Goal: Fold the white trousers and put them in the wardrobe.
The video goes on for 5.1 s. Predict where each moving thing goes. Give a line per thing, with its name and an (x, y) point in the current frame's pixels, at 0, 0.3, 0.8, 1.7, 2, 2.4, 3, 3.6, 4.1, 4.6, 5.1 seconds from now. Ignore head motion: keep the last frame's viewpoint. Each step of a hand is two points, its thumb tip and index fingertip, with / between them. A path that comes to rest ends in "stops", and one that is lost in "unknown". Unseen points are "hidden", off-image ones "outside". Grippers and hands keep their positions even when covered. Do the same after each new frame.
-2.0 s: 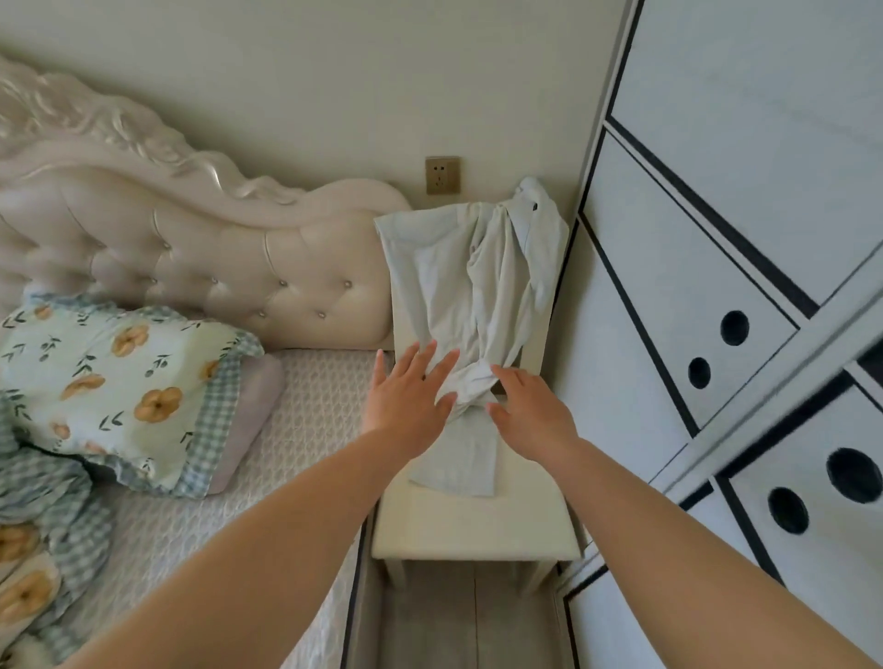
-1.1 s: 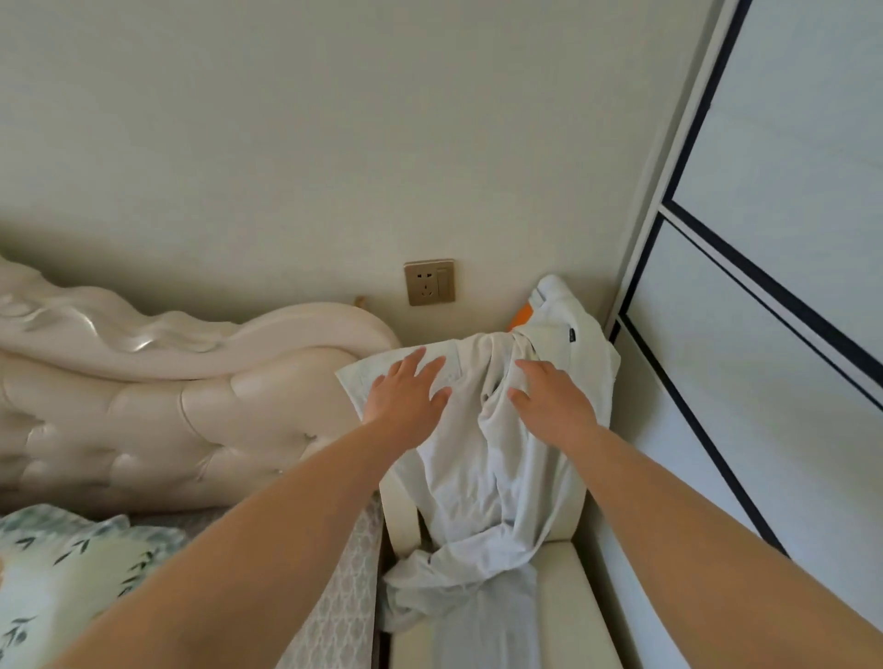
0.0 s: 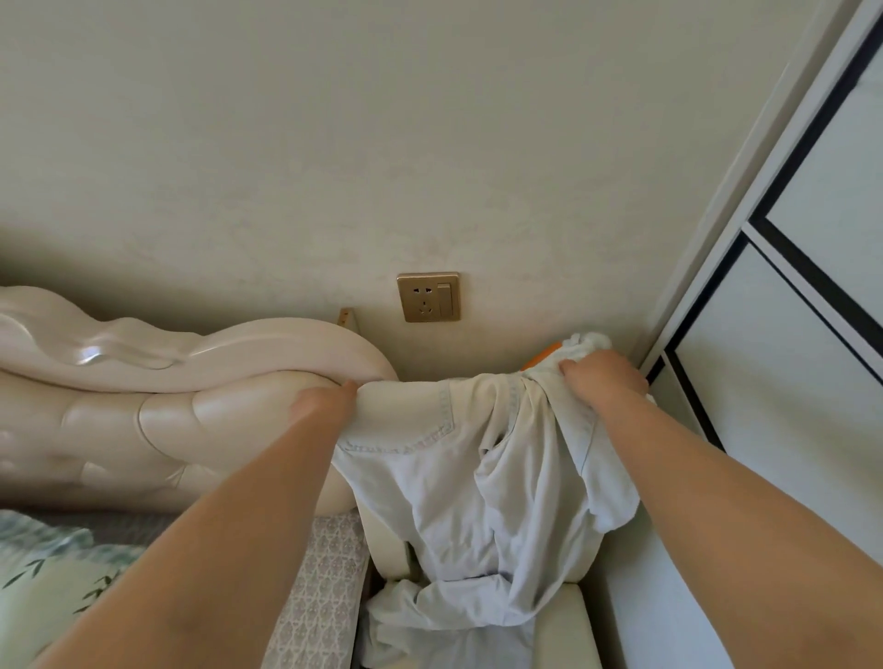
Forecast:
white trousers: (483, 503) (486, 498) (480, 512) (486, 569) (479, 598) (466, 595) (427, 622) (419, 649) (426, 643) (436, 652) (453, 646)
left hand: (346, 381)/(315, 401) (369, 361)/(344, 336) (382, 376)/(372, 377) (400, 369)/(402, 384) (434, 410)/(472, 431) (409, 441)/(409, 439) (371, 561)/(385, 515) (368, 584)/(361, 489) (334, 562)/(375, 536) (314, 581)/(320, 621) (358, 576)/(324, 610)
right hand: (571, 360)/(591, 370) (579, 349)/(572, 355) (567, 382)/(573, 369) (521, 370)/(516, 351) (439, 443)/(457, 419) (468, 502)/(445, 474) (506, 514)/(500, 442) (509, 547)/(529, 556) (505, 548)/(523, 567) (509, 557)/(519, 557) (516, 558)/(531, 564)

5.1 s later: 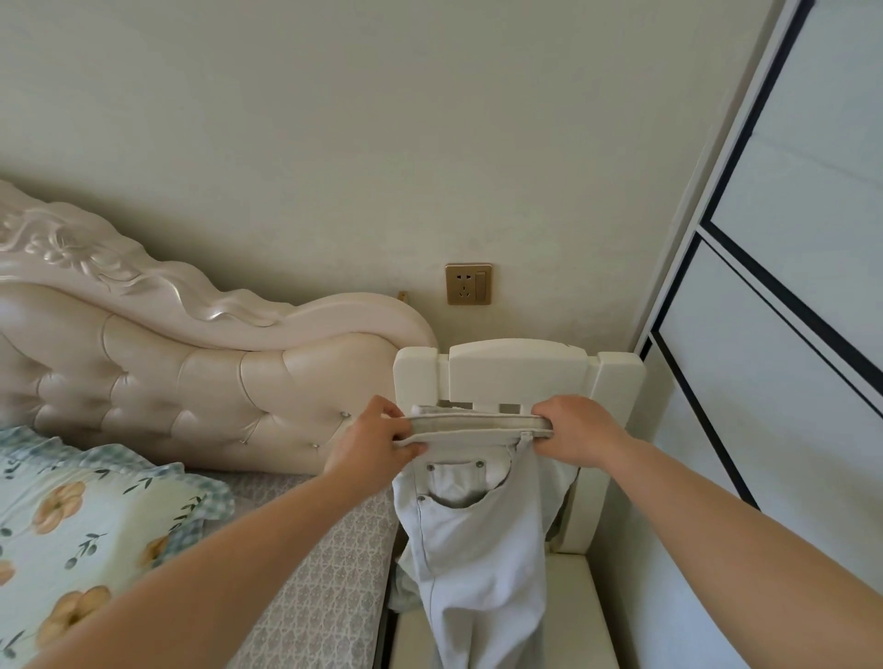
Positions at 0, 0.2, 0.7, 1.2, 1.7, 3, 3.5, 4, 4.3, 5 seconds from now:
white trousers: (480, 555) (475, 552) (480, 560) (473, 557) (472, 554) (484, 564) (482, 561) (478, 574) (478, 578) (488, 559)
left hand: (426, 442)/(406, 453) (403, 428)/(394, 445) (418, 440)/(420, 453) (457, 433)/(433, 426) (448, 431)/(444, 427) (486, 447)/(476, 452) (500, 447)/(505, 439) (507, 479)/(510, 462) (488, 466)/(478, 458) (500, 450)/(490, 401)
right hand: (535, 442)/(546, 443) (522, 441)/(533, 443) (515, 451)/(526, 448) (543, 444)/(560, 448) (551, 449)/(541, 450) (583, 479)/(588, 472) (506, 454)/(513, 443) (488, 482)/(506, 462) (538, 485)/(545, 460) (489, 428)/(488, 406)

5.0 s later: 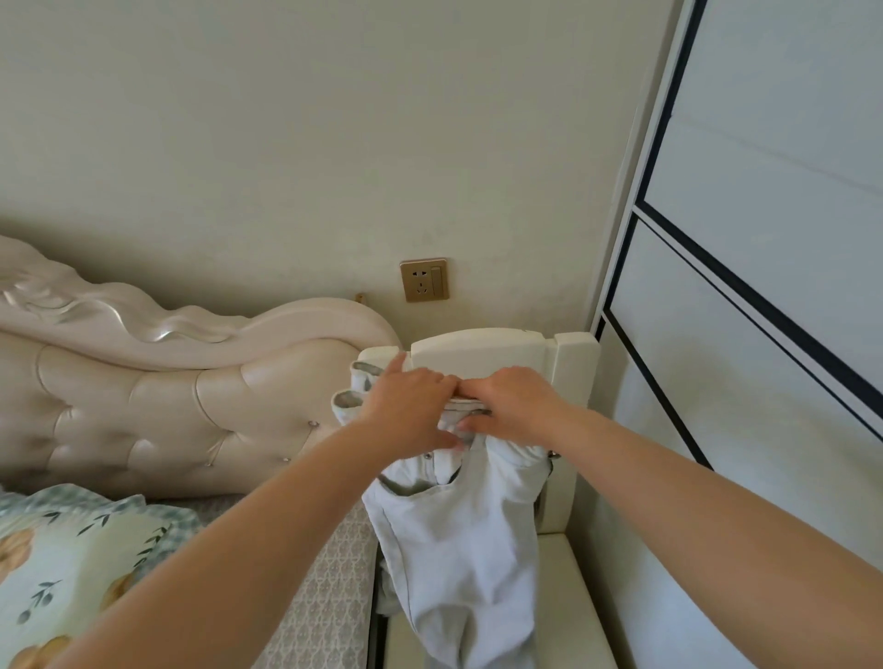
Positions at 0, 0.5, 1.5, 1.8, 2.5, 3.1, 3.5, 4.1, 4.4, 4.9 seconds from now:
white trousers: (462, 545) (458, 546) (432, 488) (440, 480) (424, 516) (432, 558) (470, 652) outside hidden outside
left hand: (465, 437)/(453, 391) (466, 396)/(442, 379) (372, 304)/(360, 294) (348, 307)/(326, 302) (401, 331)/(383, 337) (301, 367)/(227, 330) (335, 506)/(361, 463) outside unknown
right hand: (452, 417)/(451, 396) (554, 369)/(532, 384) (518, 425)/(498, 443) (543, 418)/(540, 416) (434, 430)/(453, 373) (444, 367)/(448, 350) (519, 485)/(486, 438) outside/(87, 661) unknown

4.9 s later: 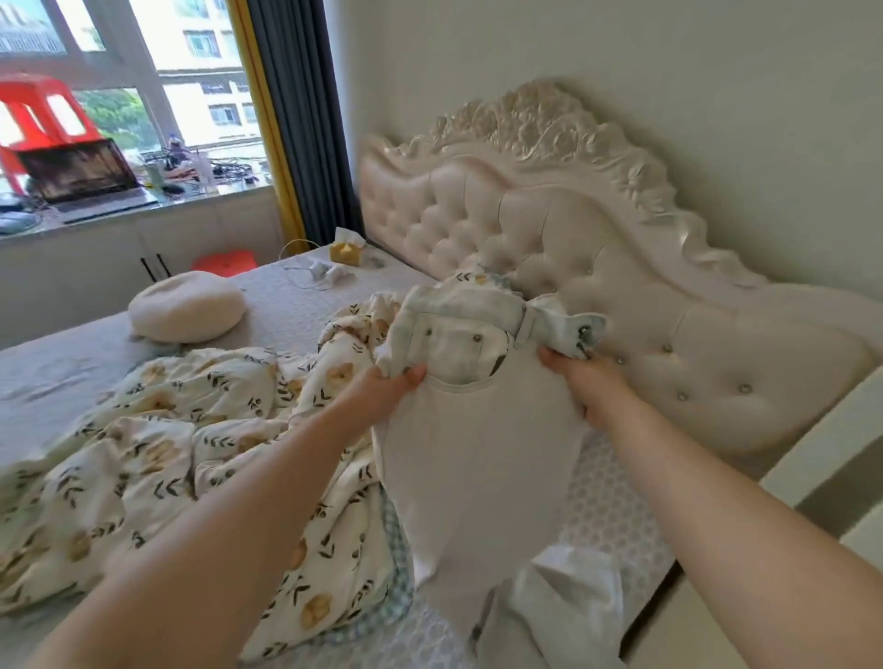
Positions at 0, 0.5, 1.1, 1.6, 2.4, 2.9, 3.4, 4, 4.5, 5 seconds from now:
white trousers: (483, 483) (478, 439) (483, 419) (480, 458) (485, 489) (492, 489) (480, 488) (481, 492) (479, 522) (445, 563)
left hand: (428, 366)/(423, 372) (444, 351)/(433, 362) (443, 464)/(429, 466) (456, 553)/(450, 559) (482, 609)/(485, 589) (440, 493)/(474, 496) (435, 538)/(459, 562) outside/(431, 668) outside outside
right hand: (534, 347)/(541, 347) (524, 352)/(522, 353) (514, 460)/(513, 461) (461, 566)/(464, 575) (492, 579)/(494, 578) (541, 544)/(514, 546) (529, 564)/(508, 564) (528, 651)/(540, 646) outside/(493, 662) outside

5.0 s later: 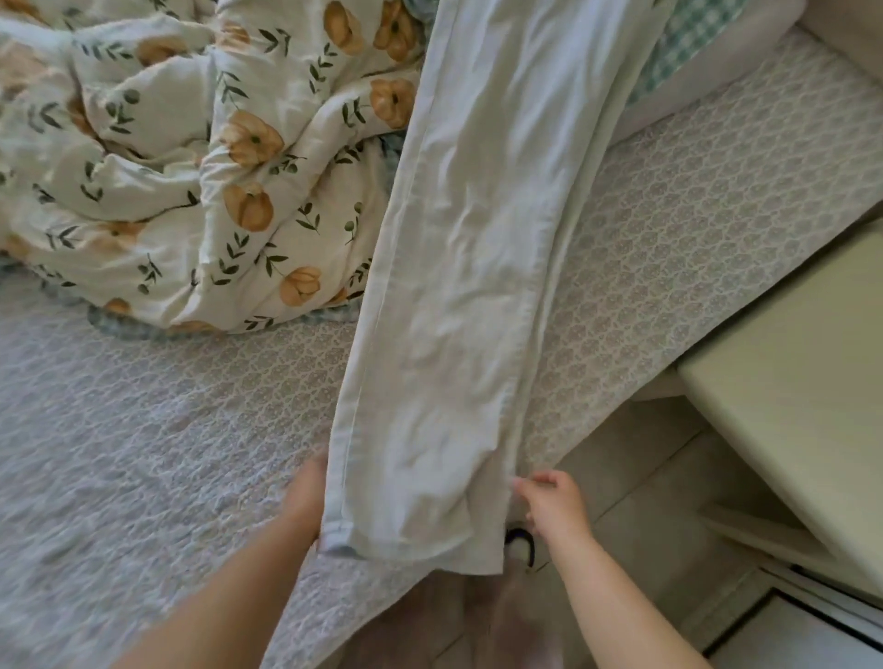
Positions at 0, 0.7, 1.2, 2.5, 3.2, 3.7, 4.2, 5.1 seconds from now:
white trousers: (476, 234) (465, 270) (464, 277) (465, 298) (468, 275) (490, 215) (486, 229) (496, 236)
left hand: (343, 456)/(349, 459) (340, 432)/(350, 428) (360, 478)/(351, 474) (352, 512)/(365, 459) (370, 447)/(377, 441) (384, 300)/(387, 316) (389, 342)/(392, 336) (403, 346)/(375, 304)
right hand: (510, 474)/(525, 474) (442, 424)/(443, 418) (477, 490)/(480, 505) (496, 522)/(515, 476) (412, 548)/(437, 498) (506, 333)/(516, 328) (484, 363)/(484, 370) (527, 349)/(554, 347)

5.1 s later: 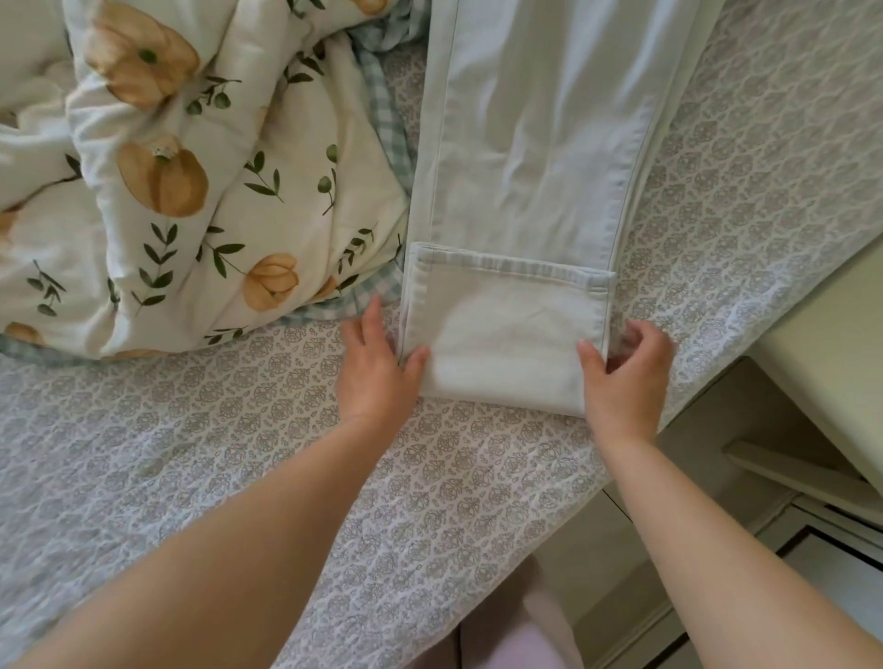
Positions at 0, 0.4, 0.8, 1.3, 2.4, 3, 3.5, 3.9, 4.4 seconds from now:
white trousers: (538, 179) (530, 189) (536, 176) (543, 117) (504, 260) (500, 290) (500, 294) (509, 289) (503, 299)
left hand: (420, 342)/(375, 290) (380, 304)/(433, 265) (419, 300)/(442, 252) (421, 281)/(420, 269) (381, 460)/(380, 467) (373, 352)/(365, 353) (382, 335)/(384, 339) (395, 321)/(387, 319) (420, 397)/(428, 346)
right hand: (586, 335)/(619, 327) (620, 337)/(564, 294) (587, 313)/(574, 263) (568, 288)/(578, 301) (540, 485)/(545, 486) (562, 370)/(575, 368) (599, 343)/(598, 341) (644, 329)/(634, 346) (595, 387)/(601, 337)

